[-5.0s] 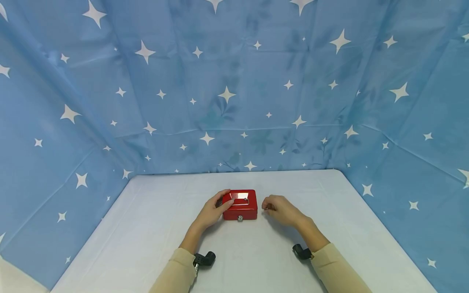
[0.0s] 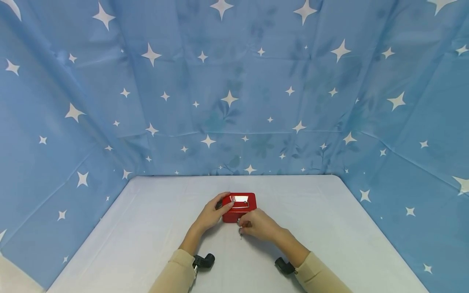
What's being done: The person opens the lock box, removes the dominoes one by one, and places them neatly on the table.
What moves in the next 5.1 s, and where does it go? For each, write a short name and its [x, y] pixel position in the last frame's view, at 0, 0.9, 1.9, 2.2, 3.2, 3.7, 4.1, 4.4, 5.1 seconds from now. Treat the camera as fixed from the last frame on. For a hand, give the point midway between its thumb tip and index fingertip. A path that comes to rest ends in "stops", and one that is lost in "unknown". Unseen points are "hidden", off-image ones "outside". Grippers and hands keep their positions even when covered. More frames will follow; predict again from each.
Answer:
right hand: [242, 232] [242, 231] [241, 230] [240, 231] [241, 228] [242, 229] [242, 230] [242, 229] [249, 197]

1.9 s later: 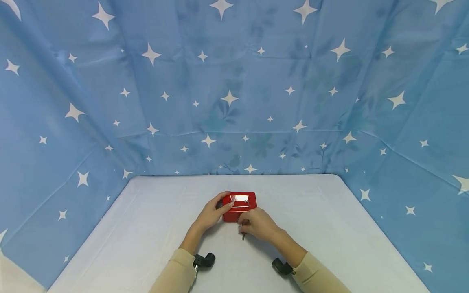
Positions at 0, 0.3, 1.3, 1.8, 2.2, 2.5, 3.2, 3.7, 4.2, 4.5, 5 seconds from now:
left hand: [235, 199] [235, 200] [235, 200] [235, 200] [235, 199] [235, 200] [233, 191] [234, 208] [233, 213] stops
right hand: [241, 230] [241, 230] [241, 227] [242, 228] [242, 230] [243, 229] [249, 196] [251, 208] stops

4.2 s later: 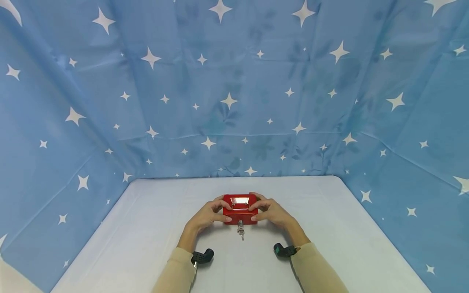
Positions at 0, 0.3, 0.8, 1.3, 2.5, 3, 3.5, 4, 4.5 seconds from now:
left hand: [234, 215] [233, 216] [233, 214] [233, 213] [232, 204] [231, 199] [227, 193] [226, 188] [226, 185]
right hand: [253, 215] [253, 214] [253, 213] [253, 210] [255, 204] [256, 199] [257, 192] [258, 187] [259, 187]

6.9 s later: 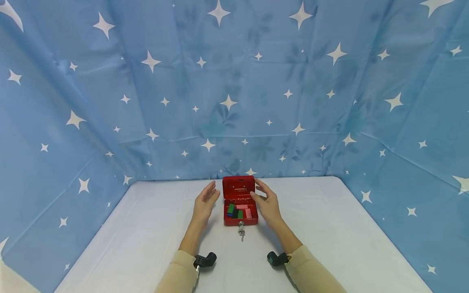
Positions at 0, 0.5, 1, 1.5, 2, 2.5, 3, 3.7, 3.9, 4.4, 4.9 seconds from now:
left hand: [220, 187] [233, 202] [235, 207] [236, 209] unknown
right hand: [257, 187] [255, 190] [251, 195] [248, 203] [247, 211] [250, 210] [249, 214] [249, 216] [250, 215] [248, 215] [248, 211]

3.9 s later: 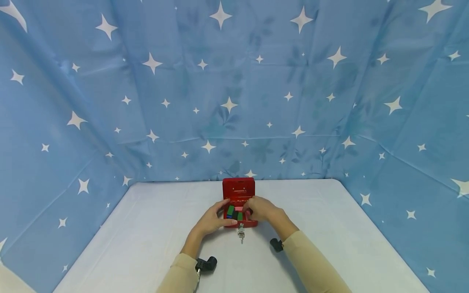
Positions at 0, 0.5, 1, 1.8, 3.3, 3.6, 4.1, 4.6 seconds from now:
pink domino: [248, 215] [247, 214] [247, 213] [251, 208] [260, 208] [261, 210] [263, 213] [264, 215]
right hand: [249, 218] [247, 217] [247, 213] [252, 207] [262, 208] [263, 211] [265, 215] [266, 216]

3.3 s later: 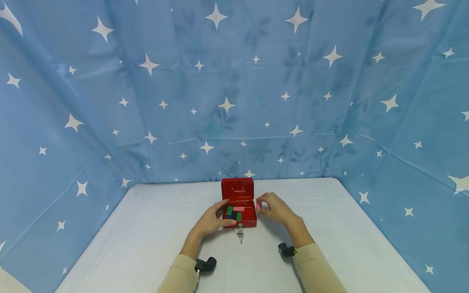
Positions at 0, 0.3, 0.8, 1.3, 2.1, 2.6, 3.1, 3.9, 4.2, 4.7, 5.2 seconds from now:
right hand: [261, 207] [262, 210] [264, 215] [265, 216] [263, 213] [256, 206] [251, 208] [247, 212] [245, 215] stops

